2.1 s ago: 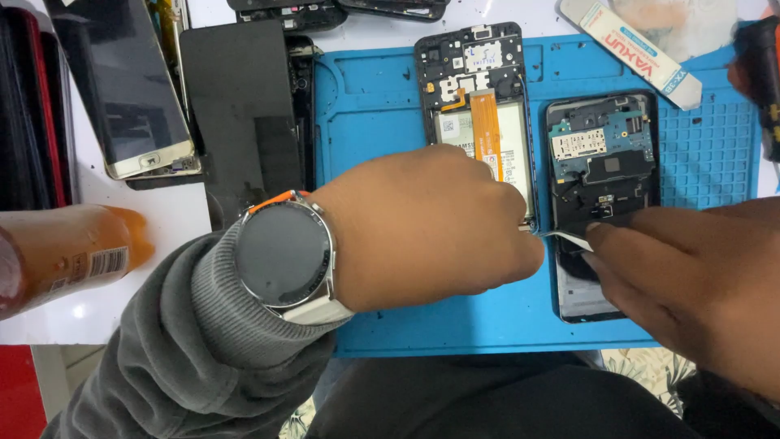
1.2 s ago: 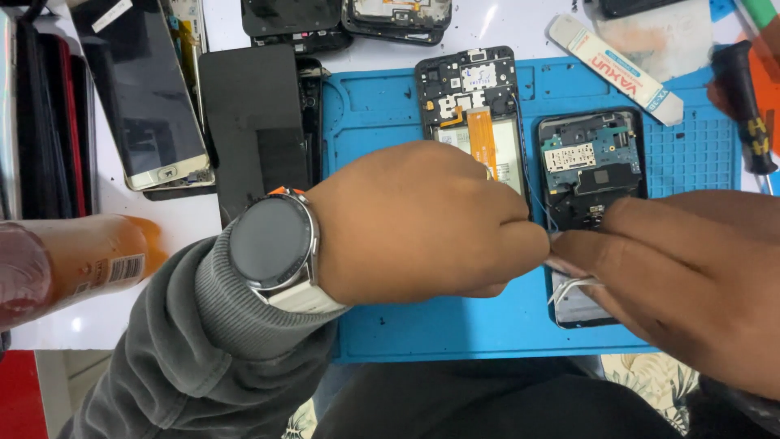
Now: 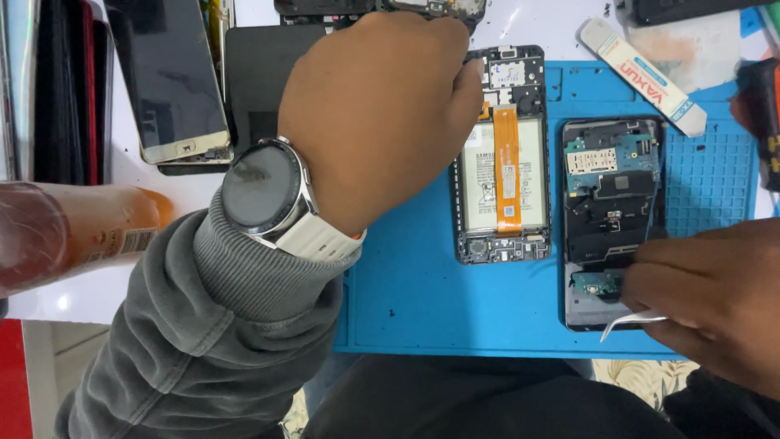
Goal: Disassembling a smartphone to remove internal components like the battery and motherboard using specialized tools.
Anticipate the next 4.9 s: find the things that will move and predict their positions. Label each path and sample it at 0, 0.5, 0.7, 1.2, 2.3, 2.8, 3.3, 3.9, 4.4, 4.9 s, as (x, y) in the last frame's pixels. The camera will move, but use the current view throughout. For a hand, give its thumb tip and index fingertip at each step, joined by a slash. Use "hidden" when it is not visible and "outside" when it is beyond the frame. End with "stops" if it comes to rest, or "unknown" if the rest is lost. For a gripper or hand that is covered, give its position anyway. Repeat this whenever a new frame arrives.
curved metal tweezers: (639, 320) (531, 246) (527, 248) (523, 245) (514, 240) (514, 237) (557, 212) (541, 246) (610, 203) (601, 185)
left hand: (459, 60)/(421, 102) (491, 126)/(438, 119) (479, 197)/(440, 170) (470, 246)/(430, 202) (469, 247)/(443, 201) (474, 242)/(451, 200) (506, 213)/(464, 213) (481, 161)/(453, 173) (477, 186)/(466, 161) (459, 172)/(418, 137)
right hand: (637, 324)/(635, 306) (584, 295)/(538, 233) (577, 314)/(542, 246) (582, 329)/(540, 249) (578, 321)/(534, 248) (580, 315)/(536, 244) (596, 246)/(564, 194) (547, 267)/(540, 233) (623, 235)/(614, 188) (595, 213)/(593, 114)

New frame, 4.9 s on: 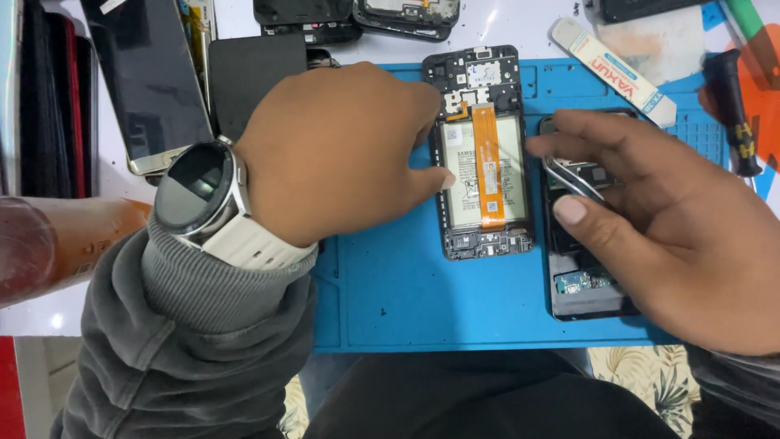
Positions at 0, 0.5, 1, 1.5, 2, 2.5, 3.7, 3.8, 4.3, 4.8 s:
phone screen frame with orange flex cable: (479, 152) (475, 153) (476, 153) (480, 150) (552, 98) (532, 92) (493, 93) (507, 97) (484, 102) (493, 111)
Samsung phone battery: (484, 171) (484, 171) (484, 171) (485, 172) (565, 121) (555, 118) (515, 111) (530, 116) (519, 108) (540, 118)
curved metal tweezers: (575, 180) (614, 167) (587, 185) (555, 212) (682, 145) (746, 170) (538, 235) (555, 236) (566, 274) (591, 293)
left hand: (442, 174)/(400, 141) (438, 178)/(402, 147) (436, 179)/(401, 151) (432, 180)/(402, 146) (481, 0)/(481, 85) (410, 5)/(620, 38) (414, 34)/(572, 56) (430, 39)/(582, 72) (416, 36)/(558, 56) (499, 60)/(571, 94)
right hand: (570, 207)/(565, 113) (598, 207)/(557, 116) (589, 223)/(559, 117) (545, 254)/(507, 191) (608, 189)/(586, 150) outside/(726, 120) (558, 314)/(557, 265) (575, 309)/(582, 237) (533, 307)/(543, 274) (534, 309)/(551, 288)

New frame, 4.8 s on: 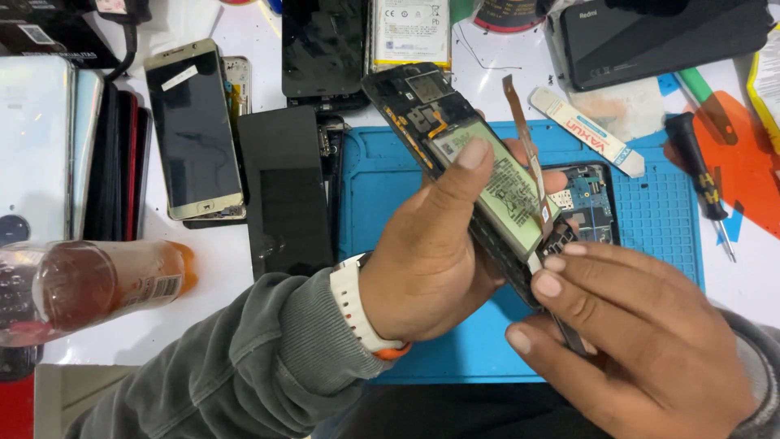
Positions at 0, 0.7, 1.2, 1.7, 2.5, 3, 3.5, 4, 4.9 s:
phone screen frame with orange flex cable: (473, 177) (476, 184) (484, 182) (499, 189) (505, 184) (473, 161) (476, 169) (494, 177) (686, 223)
Samsung phone battery: (502, 189) (514, 197) (522, 195) (568, 196) (668, 128) (646, 142) (602, 259) (546, 254) (546, 254)
curved metal tweezers: (565, 327) (568, 291) (582, 284) (651, 286) (741, 165) (699, 234) (597, 397) hidden hidden
left hand: (473, 143)/(537, 162) (502, 158)/(547, 160) (518, 174)/(539, 156) (535, 193)/(550, 106) (522, 169)/(539, 183) (501, 171)/(509, 129) (500, 177)/(516, 147) (514, 193)/(527, 155) (596, 273)/(615, 177)
right hand: (520, 342)/(529, 322) (572, 330)/(565, 298) (595, 335)/(583, 305) (633, 332)/(668, 302) (697, 199)/(674, 185) (682, 208)/(675, 159) (595, 331)/(561, 292) (657, 353)/(644, 304) outside/(616, 238)

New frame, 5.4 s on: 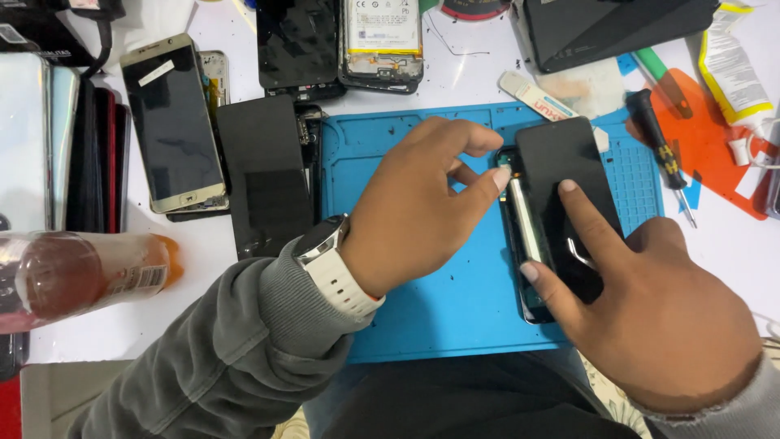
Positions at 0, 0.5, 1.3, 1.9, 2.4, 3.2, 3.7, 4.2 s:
phone screen frame with orange flex cable: (570, 205) (557, 209) (562, 205) (546, 194) (472, 217) (508, 219) (761, 205) (772, 202)
Samsung phone battery: (526, 226) (526, 226) (521, 224) (519, 236) (456, 274) (496, 272) (701, 218) (709, 210)
black phone housing with motherboard: (531, 238) (512, 233) (516, 229) (516, 240) (453, 299) (483, 272) (708, 224) (714, 221)
curved metal tweezers: (580, 252) (559, 242) (571, 230) (578, 215) (519, 253) (540, 255) (778, 230) (779, 227)
left hand: (503, 172)/(501, 146) (497, 189)/(502, 153) (499, 206)/(513, 133) (519, 214)/(504, 195) (409, 234)/(453, 261) (475, 246)/(489, 226) (540, 363)/(528, 281) (517, 366)/(525, 282)
right hand: (533, 271)/(576, 184) (512, 262)/(569, 176) (529, 265)/(612, 153) (522, 266)/(607, 142) (473, 303)/(527, 182) (510, 296)/(559, 176) (695, 254)/(753, 212) (707, 237)/(749, 195)

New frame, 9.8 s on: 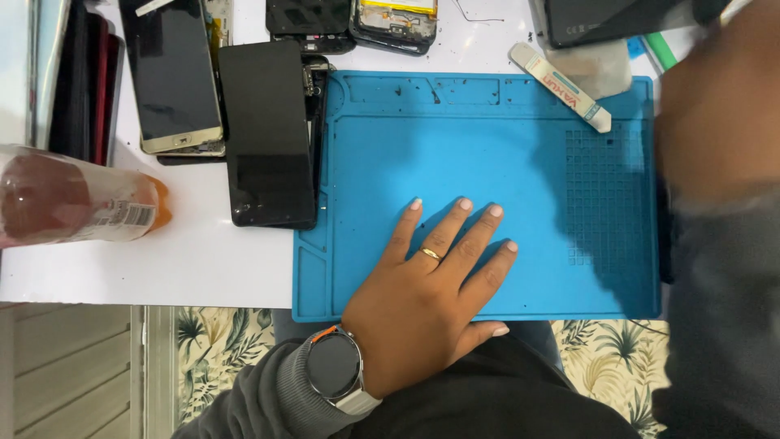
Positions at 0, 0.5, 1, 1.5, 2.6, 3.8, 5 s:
black phone with dark screen: (308, 19) (308, 19) (346, 17) (321, 1) hidden (466, 152) (456, 172)
left hand: (501, 332)/(510, 252) (498, 287)/(481, 203) (355, 43)/(312, 23) (333, 21)/(298, 12) (329, 63)/(303, 67) (462, 237)/(408, 145) (482, 241)/(392, 152)

